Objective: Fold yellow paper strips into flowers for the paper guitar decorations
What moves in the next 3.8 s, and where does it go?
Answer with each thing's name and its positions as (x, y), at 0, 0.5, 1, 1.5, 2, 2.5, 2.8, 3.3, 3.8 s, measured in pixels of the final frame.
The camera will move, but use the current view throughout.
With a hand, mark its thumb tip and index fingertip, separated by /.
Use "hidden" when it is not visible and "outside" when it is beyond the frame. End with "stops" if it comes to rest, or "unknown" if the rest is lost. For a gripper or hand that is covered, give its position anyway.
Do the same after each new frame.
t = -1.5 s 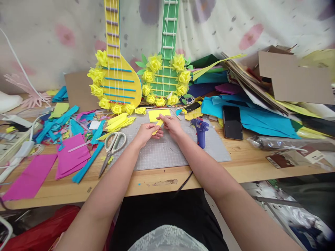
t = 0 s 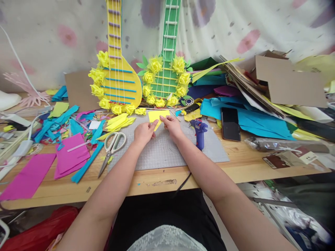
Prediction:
stack of yellow paper strips: (158, 125) (149, 133) (120, 110) (94, 113) (108, 110) (140, 118) (139, 118) (139, 119) (142, 119)
yellow paper strips (second bunch): hidden hidden hidden hidden (138, 113) (152, 123) (158, 115) (152, 124) (153, 124)
left hand: (158, 120)/(154, 131) (156, 127)/(155, 127) (128, 113)/(128, 114) (91, 109)/(96, 113) (121, 109)/(118, 114) (152, 119)/(147, 123) (152, 119)/(145, 123) (152, 118)/(147, 122) (150, 119)/(148, 123)
right hand: (159, 115)/(168, 122) (148, 122)/(157, 126) (137, 111)/(138, 112) (120, 116)/(118, 118) (142, 116)/(141, 112) (154, 125)/(155, 121) (160, 118)/(161, 115) (153, 126)/(155, 117) (154, 124)/(157, 118)

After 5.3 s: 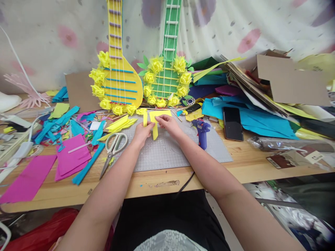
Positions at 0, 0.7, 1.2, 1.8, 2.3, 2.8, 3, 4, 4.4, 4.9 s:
stack of yellow paper strips: (146, 119) (153, 127) (154, 122) (153, 132) (153, 133) (153, 133) (152, 132) (154, 131) (154, 125) (122, 110)
left hand: (156, 122)/(153, 125) (162, 128)/(160, 131) (159, 124)/(158, 130) (160, 124)/(158, 127) (159, 129)/(158, 128) (159, 128)/(159, 129) (160, 129)/(160, 129) (162, 129)/(162, 131) (161, 126)/(161, 130) (130, 112)/(130, 114)

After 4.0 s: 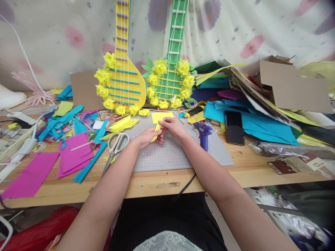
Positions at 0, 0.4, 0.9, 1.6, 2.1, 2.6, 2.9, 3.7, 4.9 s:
stack of yellow paper strips: (157, 132) (157, 126) (126, 110) (127, 114) (134, 115) (133, 116) (115, 111) (104, 112) (133, 115)
yellow paper strips (third bunch): hidden hidden hidden hidden (156, 115) (151, 122) (143, 123) (143, 122) (155, 120)
left hand: (165, 130)/(164, 133) (164, 127)/(163, 131) (134, 112)/(133, 114) (119, 106)/(132, 115) (147, 115)/(143, 117) (147, 114)/(141, 119) (123, 107)/(126, 110) (113, 108)/(117, 110) (143, 115)/(141, 119)
right hand: (158, 121)/(163, 125) (156, 121)/(161, 124) (159, 120)/(159, 122) (142, 120)/(140, 120) (161, 121)/(163, 121) (153, 121)/(156, 122) (151, 117)/(152, 110) (151, 120)/(150, 120) (162, 124)/(163, 123)

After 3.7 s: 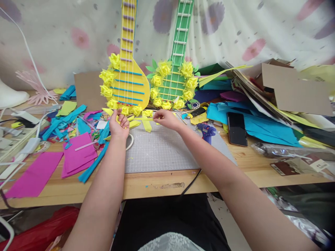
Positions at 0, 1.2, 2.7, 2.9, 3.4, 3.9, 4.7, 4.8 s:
stack of yellow paper strips: (109, 112) (137, 115) hidden (146, 116) (147, 117) (153, 121) (148, 119) (148, 119)
yellow paper strips (third bunch): (147, 122) (159, 120) (159, 127) (161, 123) (162, 123) (163, 121) (158, 124) (158, 124)
left hand: (118, 108)/(122, 111) (147, 115)/(145, 119) unknown
right hand: (155, 120)/(154, 121) (165, 125)/(166, 123) (169, 126)/(165, 125) (170, 122)/(167, 120) (166, 122)/(166, 123) (166, 123)/(164, 122) (161, 127)/(159, 126) (161, 128)/(159, 126)

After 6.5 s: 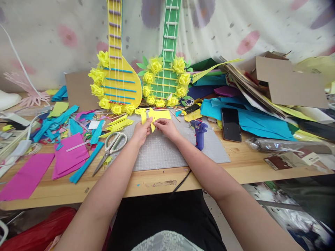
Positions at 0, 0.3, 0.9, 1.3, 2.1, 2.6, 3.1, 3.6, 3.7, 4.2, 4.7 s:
stack of yellow paper strips: (143, 118) (145, 117) (150, 125) (152, 129) (155, 124) (156, 124) (157, 123) (158, 122) (157, 120) (152, 128) (150, 131)
left hand: (154, 117)/(153, 121) (154, 117)/(155, 120) (146, 112)/(158, 119) (154, 116)/(156, 120) (159, 125)/(159, 130) (160, 125)/(162, 131) (158, 127)/(158, 134) (157, 126)/(155, 134) (156, 125)/(153, 132) (150, 118)/(158, 130) (152, 124)/(157, 129)
right hand: (152, 123)/(153, 125) (151, 125)/(153, 127) (151, 126)/(153, 128) (153, 124)/(155, 125) (156, 121)/(161, 125) (155, 120)/(162, 126) (159, 114)/(161, 121) (163, 111)/(163, 118) (163, 111)/(163, 119) (157, 120)/(161, 125) (155, 123)/(159, 127)

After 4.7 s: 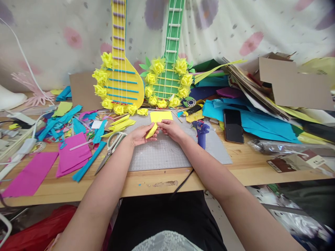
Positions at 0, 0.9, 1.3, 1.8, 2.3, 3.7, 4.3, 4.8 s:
stack of yellow paper strips: (152, 131) (157, 122) (158, 123) (158, 125) (158, 124) (153, 132) (152, 132) (153, 119)
right hand: (157, 123)/(161, 127) (159, 119)/(160, 120) (163, 115)/(163, 118) (160, 116)/(164, 119) (159, 120)/(164, 124) (157, 122)/(163, 127) (155, 120)/(159, 124) (159, 122)/(162, 123)

